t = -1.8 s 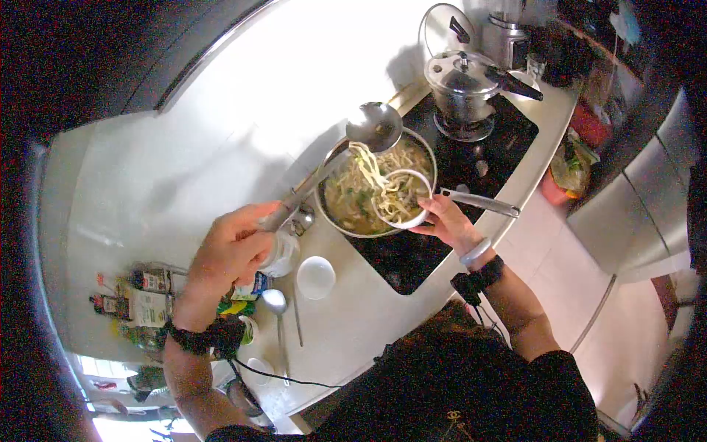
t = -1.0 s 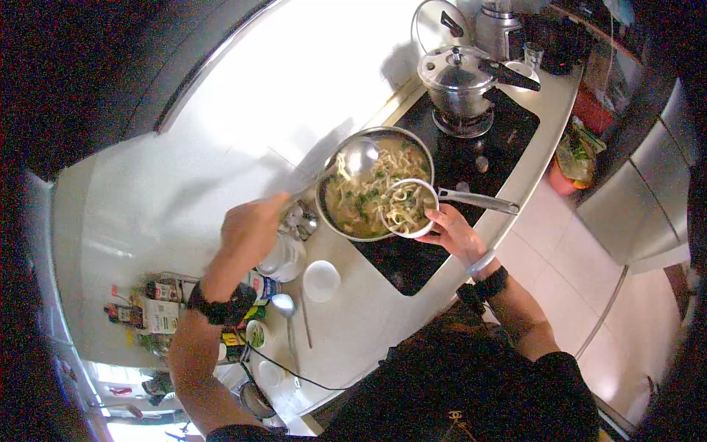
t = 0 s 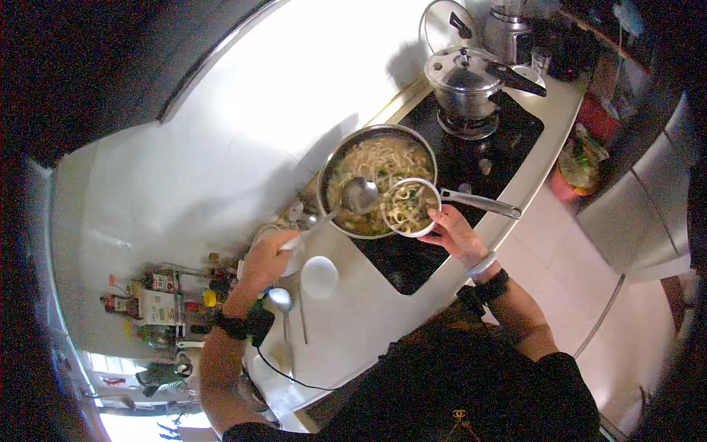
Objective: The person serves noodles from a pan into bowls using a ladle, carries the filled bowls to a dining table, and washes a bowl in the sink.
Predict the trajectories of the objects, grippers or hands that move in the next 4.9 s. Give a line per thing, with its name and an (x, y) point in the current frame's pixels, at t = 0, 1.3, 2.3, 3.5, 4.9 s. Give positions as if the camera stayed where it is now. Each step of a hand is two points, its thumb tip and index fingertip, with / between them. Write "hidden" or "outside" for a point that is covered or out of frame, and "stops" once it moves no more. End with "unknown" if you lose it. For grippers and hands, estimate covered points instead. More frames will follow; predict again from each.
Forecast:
long steel ladle: (329, 218) (342, 210) (331, 218) (325, 205) (307, 143)
small white bowl: (412, 208) (410, 208) (410, 208) (413, 206) (461, 196)
left hand: (288, 247)/(296, 231) (289, 263)/(293, 240) (286, 283)/(287, 263) (289, 272)/(290, 251) (434, 189)/(447, 187)
right hand: (433, 207)/(426, 206) (434, 207)/(424, 204) (432, 209)/(423, 206) (437, 206)/(428, 202) (486, 198)/(473, 190)

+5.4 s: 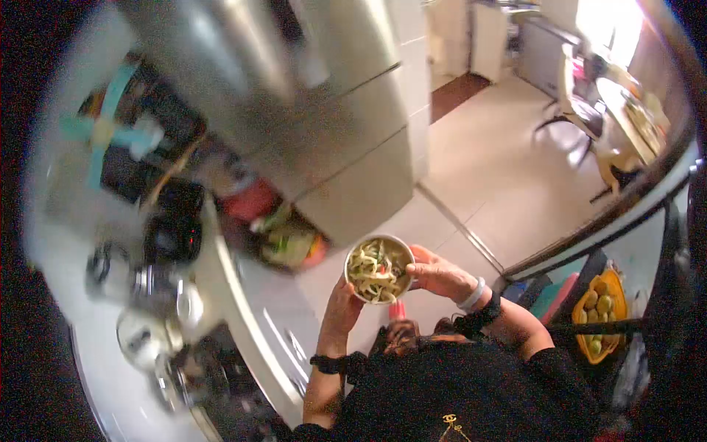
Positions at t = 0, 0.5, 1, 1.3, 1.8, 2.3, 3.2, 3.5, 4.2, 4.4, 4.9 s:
small white bowl: (380, 269) (456, 145) (518, 90) (538, 82) (569, 67) (602, 77) (613, 80) stops
left hand: (363, 280)/(365, 263) (446, 82)/(457, 95) (518, 34)/(525, 48) (539, 34)/(544, 46) (572, 30)/(576, 40) (609, 49)/(611, 57) (618, 59)/(619, 63) stops
right hand: (413, 262)/(396, 253) (486, 95)/(477, 98) (544, 49)/(539, 52) (558, 47)/(554, 51) (584, 37)/(582, 42) (618, 57)/(615, 60) (625, 64)/(624, 67) (626, 69)/(624, 72) stops

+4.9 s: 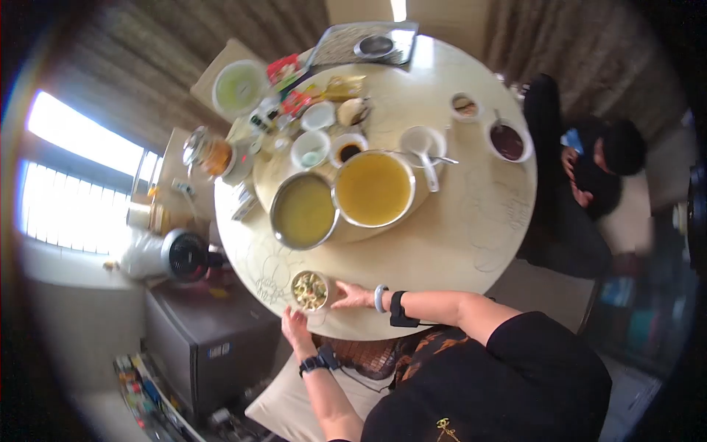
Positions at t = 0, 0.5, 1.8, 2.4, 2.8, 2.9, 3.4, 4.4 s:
left hand: (283, 307)/(290, 303) (416, 354)/(418, 347) (644, 342)/(638, 342) (622, 415)/(623, 413) unknown
right hand: (333, 304)/(331, 283) (451, 376)/(446, 356) unknown

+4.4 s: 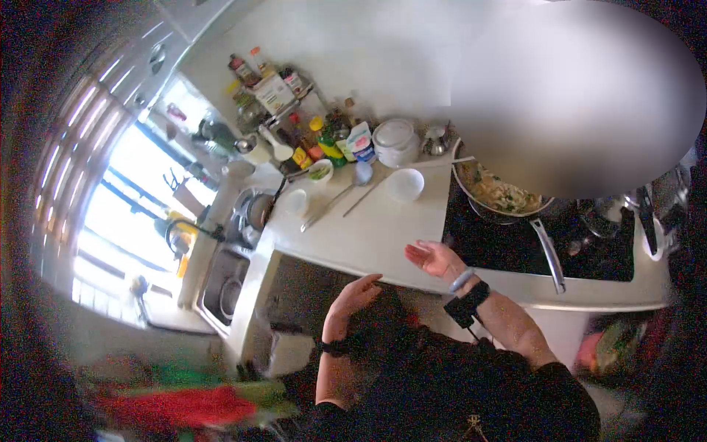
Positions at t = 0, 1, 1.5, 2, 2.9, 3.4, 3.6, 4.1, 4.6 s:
long steel ladle: (455, 161) (455, 161) (466, 154) (469, 165) (463, 146) (499, 162) (499, 174) (462, 165) (451, 162)
small white bowl: (405, 185) (428, 209) (490, 238) (510, 242) (516, 228) (512, 225) (513, 225) (510, 224) (514, 215)
left hand: (378, 290)/(381, 275) (411, 152)/(415, 135) (459, 159)/(462, 155) (462, 161)/(464, 159) (448, 117)/(454, 126) (488, 157)/(496, 155) (474, 169)/(478, 169) (433, 161)/(442, 161) (449, 136)/(453, 144)
right hand: (421, 240)/(414, 241) (438, 207)/(436, 204) (507, 238)/(503, 231) (535, 243)/(529, 239) (542, 227)/(533, 225) (538, 224)/(531, 223) (536, 224)/(530, 222) (532, 222)/(527, 222) (535, 213)/(528, 217)

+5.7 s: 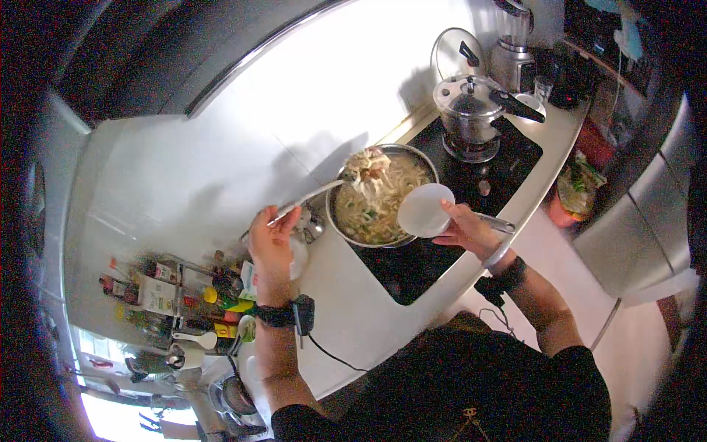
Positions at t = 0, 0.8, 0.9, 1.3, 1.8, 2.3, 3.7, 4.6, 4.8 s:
long steel ladle: (315, 193) (347, 226) (346, 226) (329, 221) (344, 240) (335, 233) (341, 238) (325, 221) (319, 210)
small white bowl: (426, 210) (405, 197) (407, 198) (411, 209) (421, 212) stops
left hand: (266, 208)/(275, 207) (308, 245)/(318, 247) (314, 248)/(323, 252) (306, 240)/(314, 243) (331, 246)/(337, 249) (303, 242)/(309, 243) (305, 240)/(313, 242) (284, 233)/(292, 234) (273, 224)/(283, 225)
right hand: (448, 200)/(439, 209) (422, 186)/(410, 198) (423, 187)/(410, 200) (430, 199)/(424, 209) (443, 203)/(429, 204) stops

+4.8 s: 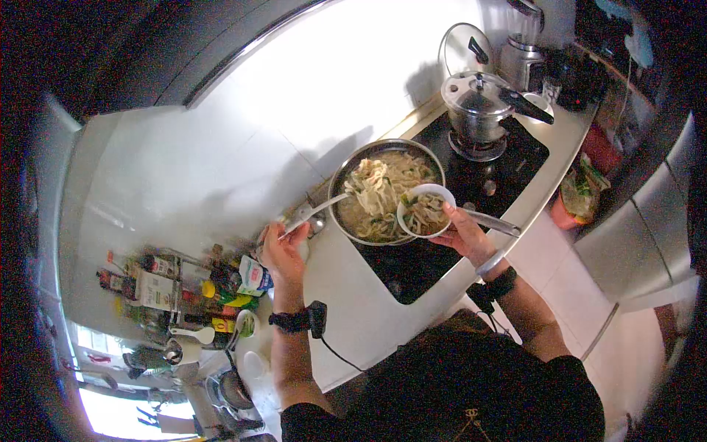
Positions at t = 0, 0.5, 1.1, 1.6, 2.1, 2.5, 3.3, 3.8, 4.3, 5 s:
long steel ladle: (320, 208) (297, 176) (337, 214) (344, 221) (379, 220) (355, 226) (320, 241) (321, 231) (359, 226) (343, 246)
small white bowl: (426, 211) (420, 205) (406, 197) (409, 201) (408, 204) (413, 195) (399, 169) (399, 192) (410, 203) (426, 203)
left hand: (273, 222)/(283, 222) (236, 197)/(245, 198) (279, 228)/(289, 235) (327, 258)/(332, 252) (349, 282)/(367, 264) (333, 294)/(346, 279) (295, 257)/(300, 253) (294, 246)/(299, 249) (332, 271)/(340, 275) (291, 274)/(301, 277)
right hand: (449, 201)/(435, 206) (443, 197)/(436, 206) (426, 183)/(410, 194) (428, 188)/(413, 195) (428, 195)/(419, 199) (430, 187)/(417, 195) (425, 159)/(408, 160) (423, 178)/(407, 181) (433, 195)/(419, 204) (448, 200)/(434, 199)

